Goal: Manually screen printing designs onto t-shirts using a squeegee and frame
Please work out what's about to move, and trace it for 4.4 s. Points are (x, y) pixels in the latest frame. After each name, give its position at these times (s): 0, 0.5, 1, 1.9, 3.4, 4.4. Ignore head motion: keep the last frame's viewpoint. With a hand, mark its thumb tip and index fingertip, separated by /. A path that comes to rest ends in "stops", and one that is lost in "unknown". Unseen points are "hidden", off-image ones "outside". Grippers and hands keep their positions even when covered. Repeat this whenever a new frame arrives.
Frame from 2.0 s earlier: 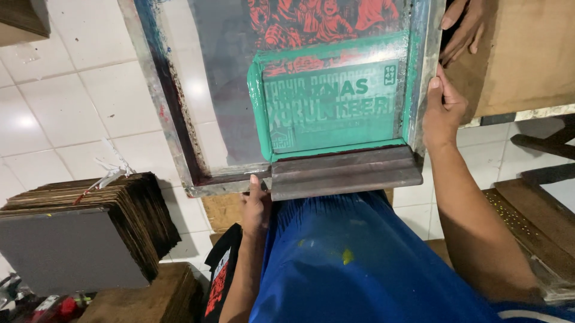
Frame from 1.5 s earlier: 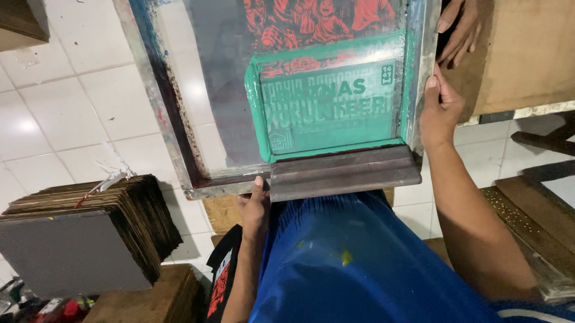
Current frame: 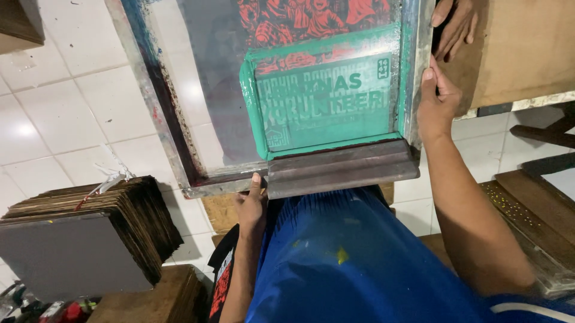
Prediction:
metal screen printing frame with green ink: (279, 65) (279, 64) (282, 79) (276, 62) (297, 64) (287, 68)
dark wooden squeegee: (342, 170) (342, 170) (342, 170) (340, 171) (347, 76) (342, 60)
left hand: (257, 174)/(262, 186) (257, 176)/(263, 187) (256, 181)/(261, 187) (260, 174)/(257, 181) (269, 167)/(256, 178) (262, 173)/(251, 176)
right hand: (429, 70)/(430, 55) (428, 71)/(430, 55) (428, 75)/(431, 58) (338, 177)/(330, 168) (341, 85)/(331, 75) (340, 75)/(329, 64)

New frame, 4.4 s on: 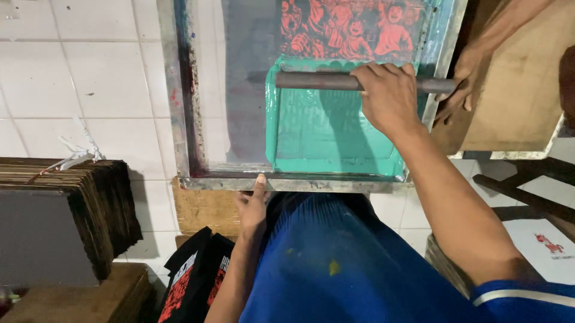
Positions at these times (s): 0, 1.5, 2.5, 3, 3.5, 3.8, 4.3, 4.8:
metal screen printing frame with green ink: (307, 79) (310, 70) (111, 194) (158, 274) (149, 313) outside outside (108, 225)
dark wooden squeegee: (365, 83) (342, 182) (224, 266) (270, 300) (269, 304) (269, 316) outside (226, 278)
left hand: (265, 174)/(250, 175) (204, 142)/(183, 143) unknown
right hand: (363, 95)/(356, 83) (419, 168)/(416, 171) (288, 199)/(292, 192) (318, 232)/(320, 215) (346, 250)/(333, 234) (354, 257)/(334, 241) (335, 269)/(326, 250) (305, 233)/(302, 213)

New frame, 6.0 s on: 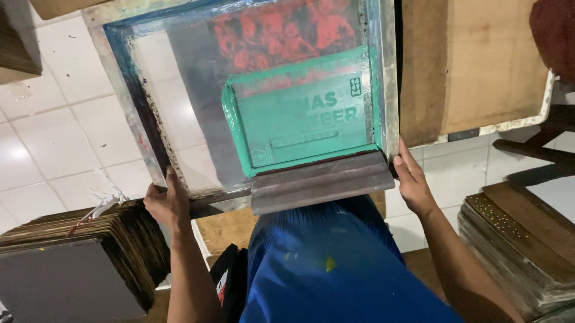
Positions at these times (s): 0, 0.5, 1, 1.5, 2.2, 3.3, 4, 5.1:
metal screen printing frame with green ink: (261, 99) (261, 97) (261, 93) (263, 87) stops
left hand: (170, 169)/(174, 193) (173, 168)/(174, 192) (172, 167)/(173, 189) (174, 167)/(173, 183) (174, 167)/(172, 183) stops
right hand: (401, 161)/(402, 141) (401, 160)/(401, 140) (400, 159)/(401, 139) (399, 159)/(400, 138) (397, 158)/(398, 137) (398, 105)/(391, 123) stops

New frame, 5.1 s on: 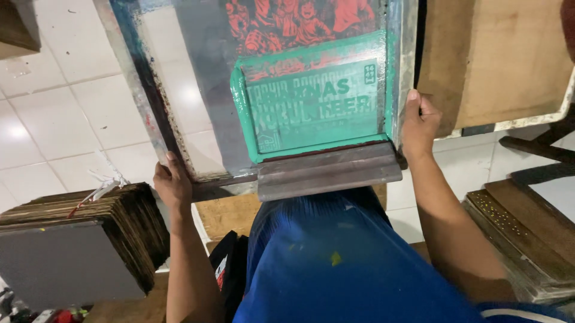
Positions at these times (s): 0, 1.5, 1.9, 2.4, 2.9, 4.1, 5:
dark wooden squeegee: (329, 172) (329, 172) (329, 172) (329, 172) (333, 161) (326, 57) (334, 159)
left hand: (168, 154)/(173, 164) (234, 181)/(239, 188) (244, 179)/(247, 180) (249, 175)/(242, 183) (250, 176)/(236, 192) (246, 182)/(244, 186) (252, 178)/(238, 178)
right hand: (414, 95)/(406, 111) (416, 95)/(407, 111) (414, 95)/(406, 111) (412, 90)/(411, 89) (328, 176)/(320, 166) (324, 61)/(312, 52) (325, 163)/(317, 157)

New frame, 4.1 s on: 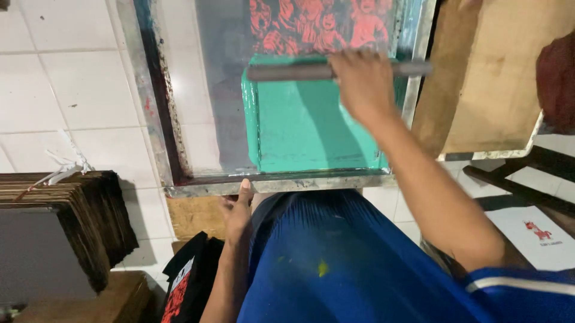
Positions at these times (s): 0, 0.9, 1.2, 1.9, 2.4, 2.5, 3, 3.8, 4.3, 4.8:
metal screen printing frame with green ink: (280, 74) (284, 78) (289, 81) (283, 75) (284, 70) (284, 70) (283, 66) (112, 232) (107, 272) (174, 237)
dark wooden squeegee: (339, 70) (334, 168) (348, 91) (333, 156) (329, 182) (327, 181) (327, 185) (232, 280) (224, 289) (273, 267)
left hand: (245, 181)/(241, 185) (250, 178)/(234, 176) (251, 181)/(238, 178) (247, 181)/(234, 180) (217, 181)/(184, 196) (179, 173)/(130, 183) (171, 139)/(169, 158) unknown
right hand: (342, 73)/(332, 63) (330, 171)/(322, 164) (342, 101)/(335, 89) (332, 159)/(325, 153) (333, 205)/(333, 180) (396, 172)/(399, 165) (413, 168)/(400, 189) (280, 208)/(295, 211) (279, 229)/(289, 235) (335, 218)/(347, 228)

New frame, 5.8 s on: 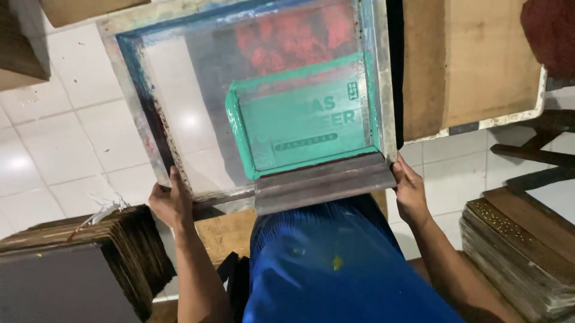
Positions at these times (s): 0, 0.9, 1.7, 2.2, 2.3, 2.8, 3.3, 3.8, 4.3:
metal screen printing frame with green ink: (262, 103) (274, 97) (273, 85) stops
dark wooden squeegee: (324, 184) (334, 176) stops
left hand: (175, 167)/(176, 190) (187, 157)/(189, 178) (186, 157)/(188, 179) (186, 155)/(187, 176) stops
right hand: (396, 162)/(394, 147) (405, 154)/(406, 138) (402, 154)/(405, 139) (400, 155)/(403, 141) (400, 155)/(402, 139) (400, 155)/(403, 141) stops

